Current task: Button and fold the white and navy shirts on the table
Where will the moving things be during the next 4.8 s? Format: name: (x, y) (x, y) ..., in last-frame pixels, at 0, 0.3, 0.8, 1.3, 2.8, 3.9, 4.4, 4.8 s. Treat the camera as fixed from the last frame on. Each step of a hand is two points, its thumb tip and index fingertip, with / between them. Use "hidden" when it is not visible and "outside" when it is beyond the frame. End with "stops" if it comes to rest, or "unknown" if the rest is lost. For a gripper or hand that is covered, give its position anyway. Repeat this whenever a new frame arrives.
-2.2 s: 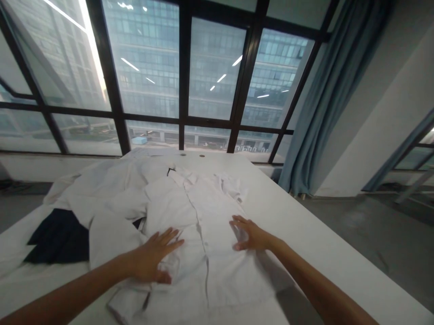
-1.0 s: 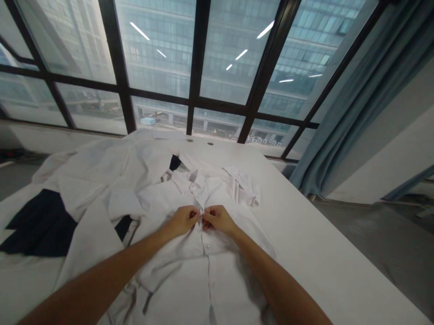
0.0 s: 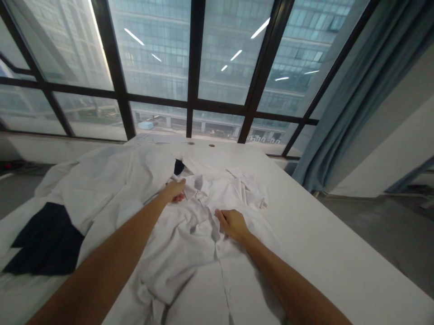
white button-up shirt: (207, 253) (211, 252) (207, 257) (202, 234) (220, 256) (212, 248) (88, 211) (145, 178)
left hand: (186, 180)/(184, 191) (188, 188)/(184, 191) (190, 196)/(186, 192) (189, 159)/(186, 158) (215, 223)/(212, 228) (161, 219)/(163, 211) unknown
right hand: (216, 210)/(220, 224) (217, 207)/(220, 218) (206, 188)/(207, 190) unknown

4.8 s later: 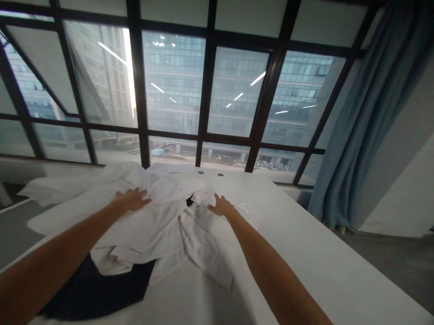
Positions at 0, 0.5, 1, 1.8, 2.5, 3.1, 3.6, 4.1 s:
white button-up shirt: (163, 212) (173, 203) stops
white long-sleeved shirt: (118, 227) (118, 227) (118, 227) (118, 227) (127, 267) (138, 319) (140, 320) (171, 304)
left hand: (150, 195)/(147, 188) (164, 238)/(156, 221) (151, 229)/(154, 223) (213, 287)/(215, 272) unknown
right hand: (208, 205)/(215, 193) (221, 207)/(228, 200) (238, 220)/(239, 220) (233, 279)/(234, 280) (234, 279)/(235, 281) (218, 250)/(215, 228) (265, 230)/(259, 223) (330, 257)/(336, 259)

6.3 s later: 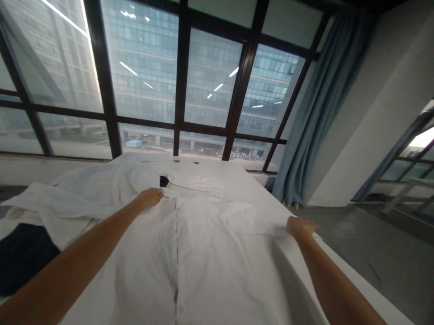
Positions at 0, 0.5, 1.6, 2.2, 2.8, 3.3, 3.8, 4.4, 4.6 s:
white long-sleeved shirt: (180, 266) (178, 269) (179, 272) (179, 272) stops
left hand: (162, 193)/(161, 197) (163, 218)/(165, 214) (161, 203)/(166, 206) (168, 216)/(167, 212) unknown
right hand: (290, 222)/(289, 221) (223, 205)/(222, 202) (209, 210)/(205, 211) (189, 209)/(190, 215) (193, 208)/(195, 211) (196, 233)/(200, 224) (201, 220)/(197, 215) (190, 225)/(194, 216) (186, 227)/(193, 218)

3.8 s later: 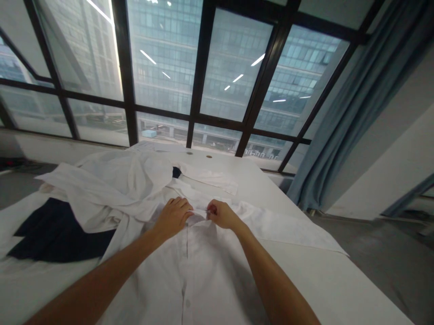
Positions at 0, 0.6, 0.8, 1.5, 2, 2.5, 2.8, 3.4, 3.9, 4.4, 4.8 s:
white long-sleeved shirt: (186, 271) (186, 268) (186, 268) (186, 269) (187, 268) (186, 269) (187, 265) (186, 245) (193, 252) (195, 260) (196, 258)
left hand: (192, 211)/(191, 213) (189, 205)/(189, 207) (191, 205)/(191, 207) (185, 201)/(184, 206) (186, 201)/(186, 204) (189, 202)/(190, 203) (170, 215)/(173, 204) (165, 189)/(165, 185) (169, 205)/(171, 197) (188, 216)/(189, 216) (191, 219)/(189, 220)
right hand: (212, 216)/(208, 211) (201, 220)/(205, 211) (197, 222)/(204, 213) (211, 216)/(208, 205) (209, 206)/(212, 203) (206, 215)/(212, 220) (216, 194)/(217, 202) (237, 202)/(236, 202) (242, 208)/(244, 203) (195, 213)/(199, 209) (194, 215)/(197, 222)

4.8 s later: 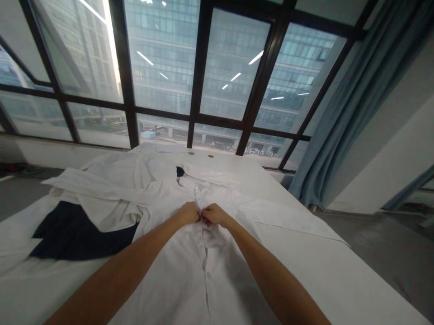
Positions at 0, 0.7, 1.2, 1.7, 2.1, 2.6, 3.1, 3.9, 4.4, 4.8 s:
white long-sleeved shirt: (205, 255) (205, 243) (204, 244) (205, 245) (205, 246) (204, 253) (205, 267) (206, 265) (206, 266) (205, 269)
left hand: (198, 217)/(196, 219) (202, 212)/(199, 217) (203, 211)/(199, 218) (203, 211)/(200, 219) (200, 212)/(200, 216) (197, 219)/(198, 220) (197, 244)/(198, 245) (205, 237)/(199, 245) stops
right hand: (201, 214)/(204, 220) (203, 210)/(205, 216) (202, 212)/(204, 216) (201, 214)/(205, 216) (202, 212)/(204, 218) (205, 219)/(204, 220) (206, 247)/(209, 254) (207, 236)/(207, 242) stops

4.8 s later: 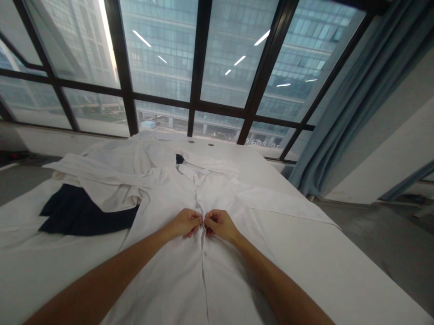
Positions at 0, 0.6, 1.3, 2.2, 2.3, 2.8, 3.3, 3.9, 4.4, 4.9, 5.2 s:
white long-sleeved shirt: (203, 246) (203, 247) (203, 245) (199, 233) (198, 231) (196, 214) (203, 206) (201, 223) (200, 223) (200, 227) (201, 230)
left hand: (206, 219)/(199, 226) (203, 219)/(200, 226) (203, 218)/(202, 222) (191, 190)/(192, 192) (189, 184)/(190, 186) (183, 169)/(184, 169) (193, 150)/(193, 144) (152, 177)/(149, 171) (124, 166)/(121, 168) unknown
right hand: (205, 220)/(205, 222) (205, 221)/(206, 223) (204, 217)/(207, 222) (223, 188)/(226, 194) (223, 184)/(225, 190) (210, 175)/(207, 173) (223, 157)/(223, 150) unknown

